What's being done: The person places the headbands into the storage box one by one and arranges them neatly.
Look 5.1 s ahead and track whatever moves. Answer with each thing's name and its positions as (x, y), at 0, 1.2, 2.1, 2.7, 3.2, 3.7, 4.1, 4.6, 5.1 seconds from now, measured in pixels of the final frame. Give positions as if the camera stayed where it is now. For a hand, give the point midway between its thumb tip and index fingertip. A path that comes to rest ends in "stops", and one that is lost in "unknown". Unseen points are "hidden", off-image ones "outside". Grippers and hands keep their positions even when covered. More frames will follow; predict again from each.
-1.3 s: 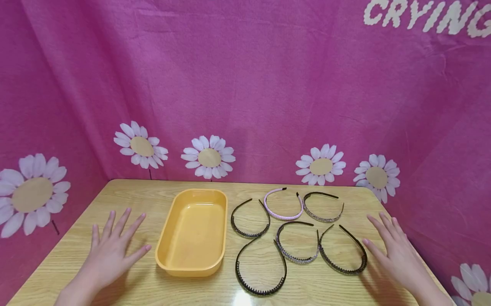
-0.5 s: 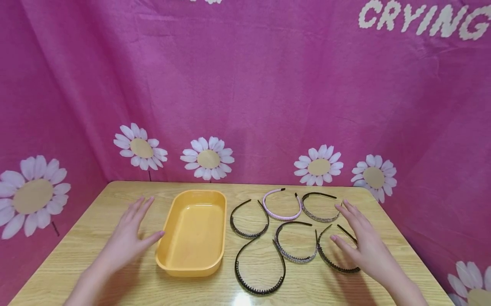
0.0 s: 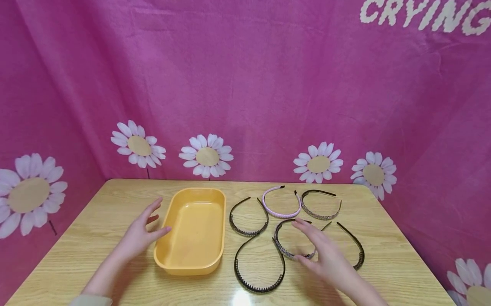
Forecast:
black toothed headband: (259, 289) (258, 292) (258, 281) (257, 265) (238, 247) (216, 232) (203, 231) (198, 235) (192, 239)
right hand: (295, 236) (265, 287) (267, 277) (266, 260) (252, 242) (236, 227) (225, 224) (219, 228) (213, 230)

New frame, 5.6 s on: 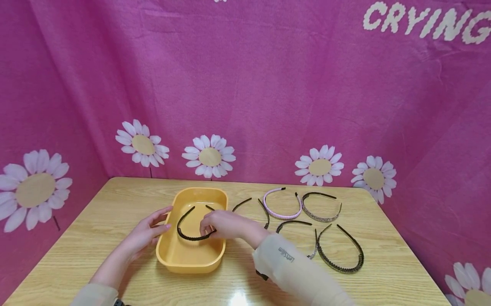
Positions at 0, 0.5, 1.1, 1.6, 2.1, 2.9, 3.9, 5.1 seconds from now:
silver rhinestone headband: (282, 225) (282, 225) (282, 225) (282, 225) (282, 225) (282, 225) (282, 225) (292, 257)
right hand: (212, 233) (211, 238) (210, 234) (215, 228) (233, 219) (281, 215) (291, 238) (291, 253)

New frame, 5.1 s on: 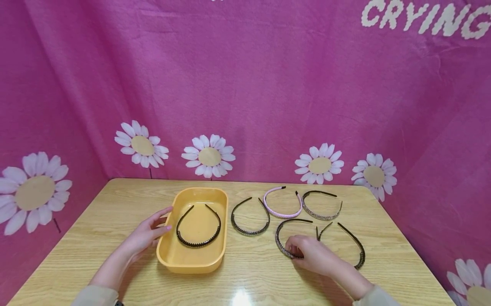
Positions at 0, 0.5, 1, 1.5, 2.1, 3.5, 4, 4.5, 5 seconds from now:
silver rhinestone headband: (292, 256) (292, 254) (294, 251) (295, 247) (296, 238) (273, 212) (252, 204) (227, 204) (209, 216)
right hand: (292, 252) (293, 250) (294, 248) (298, 243) (302, 235) (282, 210) (265, 203) (245, 203) (229, 212)

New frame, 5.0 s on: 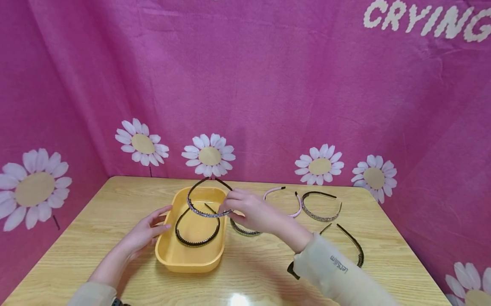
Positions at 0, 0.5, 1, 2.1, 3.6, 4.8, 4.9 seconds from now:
silver rhinestone headband: (208, 215) (197, 228) (194, 233) (194, 241) stops
right hand: (228, 212) (216, 222) (211, 228) (212, 234) (220, 219) (251, 223) (252, 224)

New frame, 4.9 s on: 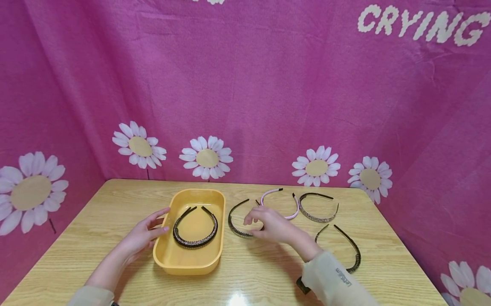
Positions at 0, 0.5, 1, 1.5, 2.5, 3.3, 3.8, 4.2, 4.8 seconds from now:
dark beaded headband: (246, 235) (247, 234) (247, 234) (247, 234) (249, 228) (247, 215) (234, 210) (220, 212) (202, 222)
right hand: (250, 225) (253, 230) (249, 233) (250, 232) (253, 226) (253, 213) (242, 208) (230, 210) (214, 220)

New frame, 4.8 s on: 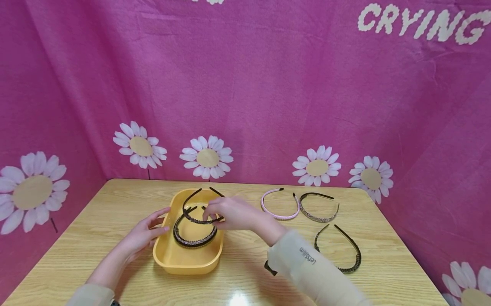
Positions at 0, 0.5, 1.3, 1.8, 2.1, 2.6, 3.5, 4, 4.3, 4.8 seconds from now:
dark beaded headband: (202, 222) (197, 229) (192, 238) stops
right hand: (214, 219) (209, 225) (202, 234) (203, 236) (203, 236) (205, 233) (235, 219) (258, 210) (267, 209) (273, 206)

